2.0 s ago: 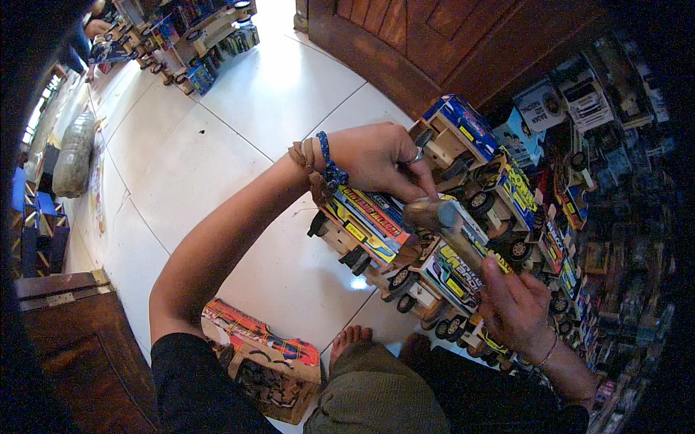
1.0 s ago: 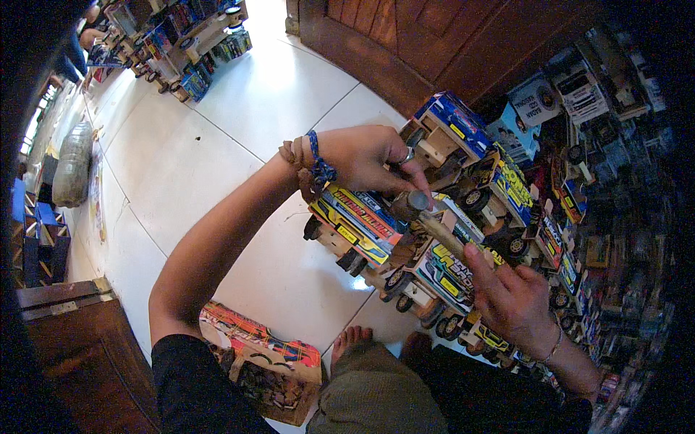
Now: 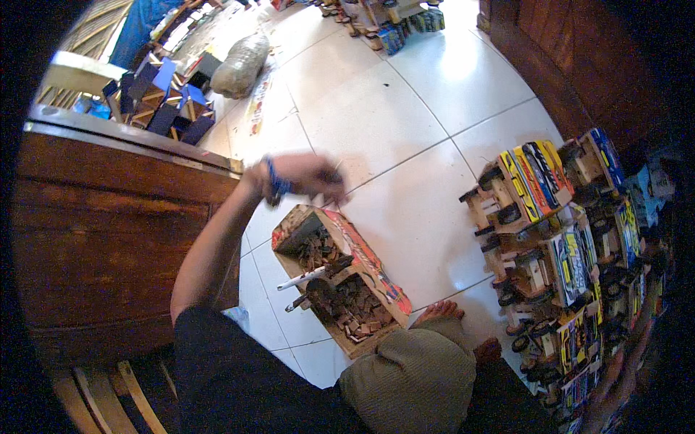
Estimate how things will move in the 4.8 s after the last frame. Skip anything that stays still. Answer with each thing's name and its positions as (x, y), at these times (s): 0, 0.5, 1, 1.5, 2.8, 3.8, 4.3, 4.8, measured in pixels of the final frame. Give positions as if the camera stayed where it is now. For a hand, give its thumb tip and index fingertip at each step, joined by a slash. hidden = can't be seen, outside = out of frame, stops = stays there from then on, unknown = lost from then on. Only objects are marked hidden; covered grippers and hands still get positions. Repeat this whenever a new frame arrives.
wooden-handled hammer: (648, 304) (645, 303) (641, 302) (625, 305) (628, 311) (627, 305) (636, 287) (637, 221)
small wooden tab: hidden hidden hidden (483, 143) (617, 174) (613, 182) stops
left hand: (346, 195)/(340, 202) (327, 246)/(319, 243) (312, 228)/(309, 223) (483, 145)/(488, 125) (623, 172)/(616, 168) (620, 184)/(616, 183) (617, 183)/(613, 184) (615, 182)/(615, 182)
right hand: (612, 356)/(641, 325) (610, 358)/(642, 320) (622, 348)/(644, 317) (603, 357)/(633, 318) (608, 354)/(632, 323) (611, 346)/(634, 313) (626, 329)/(644, 296) (633, 277)/(649, 235)

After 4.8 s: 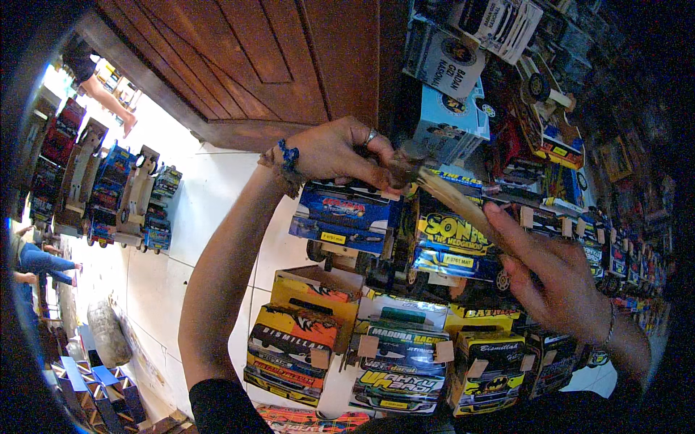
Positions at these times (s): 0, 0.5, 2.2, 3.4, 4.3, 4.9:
wooden-handled hammer: (462, 206) (435, 206) (456, 200) hidden (511, 250) (507, 310)
left hand: (393, 193)/(397, 179) (389, 188)/(398, 180) (392, 186)/(390, 180) outside outside outside
right hand: (515, 267)/(495, 205) (491, 262)/(462, 204) (501, 262)/(479, 195) (591, 262)/(586, 212) (557, 320)/(553, 270) (537, 358)/(533, 308)

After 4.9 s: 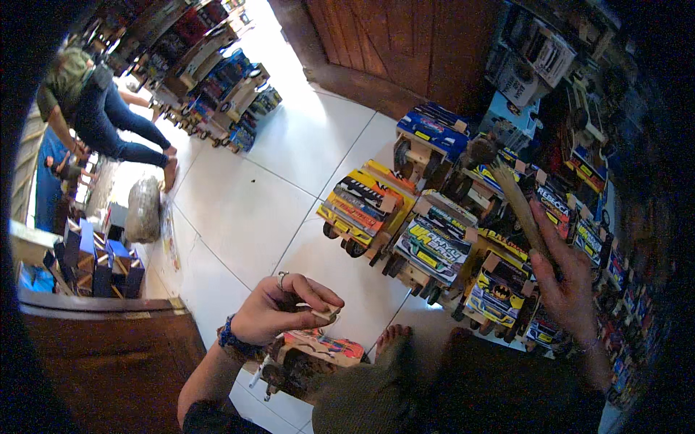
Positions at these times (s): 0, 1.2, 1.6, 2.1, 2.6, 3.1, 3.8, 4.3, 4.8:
wooden-handled hammer: (517, 201) (490, 210) (450, 209) (419, 199) (402, 202) (401, 201) (397, 204) (399, 203) (402, 194)
small wooden tab: (330, 315) (341, 178) stops
left hand: (319, 326)/(318, 311) (339, 178)/(345, 170) stops
right hand: (537, 256)/(534, 204) (518, 262)/(509, 212) (483, 254)/(466, 204) (459, 238)/(434, 194) (451, 241)/(422, 201) (451, 243)/(421, 202) (451, 244)/(416, 202) (454, 242)/(420, 205) (456, 229)/(422, 194)

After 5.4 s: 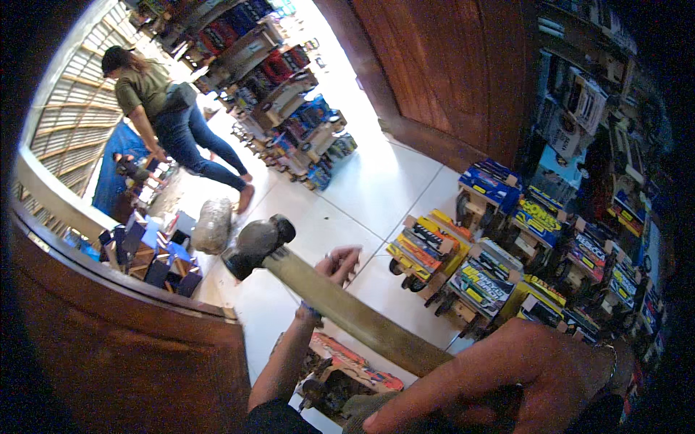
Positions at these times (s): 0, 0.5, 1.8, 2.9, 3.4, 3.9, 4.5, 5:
wooden-handled hammer: (353, 315) (299, 380) (590, 157) (557, 161) (539, 157) (528, 159) (515, 157) (504, 152)
small wooden tab: hidden hidden (376, 272) (471, 164) stops
left hand: (355, 255)/(358, 251) (360, 406)/(360, 399) (372, 277)/(364, 242) (466, 161)/(466, 160) stops

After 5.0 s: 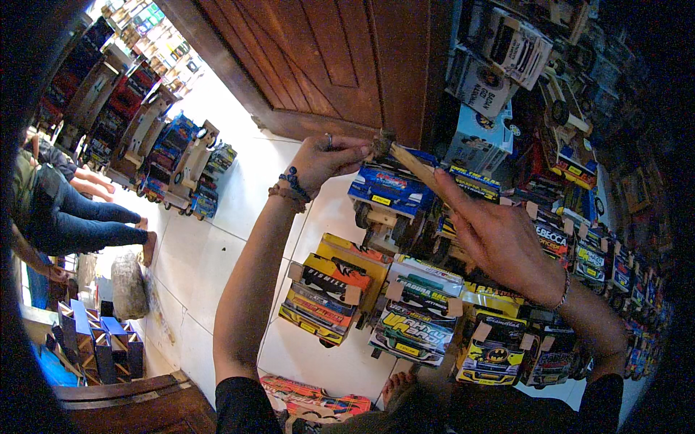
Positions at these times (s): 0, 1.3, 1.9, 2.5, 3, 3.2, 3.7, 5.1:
wooden-handled hammer: (425, 175) (419, 170) (662, 245) (307, 378) (323, 417) (325, 423) (328, 433) (328, 433)
metal staple gun: hidden hidden hidden hidden outside outside outside (280, 383)
small wooden tab: (368, 154) (367, 161) (384, 162) stops
left hand: (362, 150)/(364, 148) (358, 147)/(362, 142) (342, 144)/(343, 134) (285, 421)/(314, 372) (330, 430)/(315, 420) outside/(338, 431) outside (288, 347)/(268, 333)
right hand: (461, 224)/(444, 172) (453, 222)/(430, 176) (642, 284)/(659, 251) outside outside outside (276, 415)/(252, 398) (354, 330)/(370, 255)

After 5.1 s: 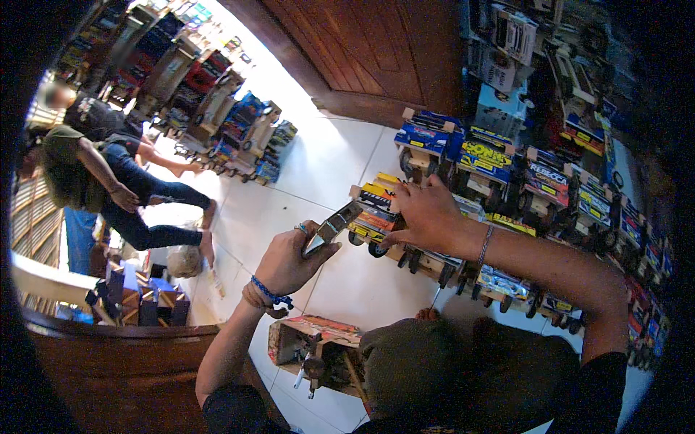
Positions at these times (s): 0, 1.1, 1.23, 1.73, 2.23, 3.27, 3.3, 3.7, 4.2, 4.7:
metal staple gun: (332, 227) (352, 206) (355, 206) (358, 205) (364, 209) (360, 211) (360, 211) (360, 211) (320, 235) (300, 229)
left hand: (337, 246)/(322, 238) (356, 236)/(342, 225) (356, 237)/(342, 225) (359, 238)/(336, 230) (364, 239)/(342, 234) (366, 240)/(336, 239) (367, 240)/(337, 238) (369, 235)/(343, 233) (334, 251)/(306, 241) (316, 241)/(293, 237)
right hand: (387, 244)/(402, 188) (378, 254)/(396, 197) (378, 254)/(397, 200) (376, 252)/(396, 201) (379, 248)/(393, 196) (378, 245)/(388, 202) (378, 245)/(388, 202) (382, 245)/(392, 201) (372, 256)/(388, 194) (388, 253)/(383, 182)

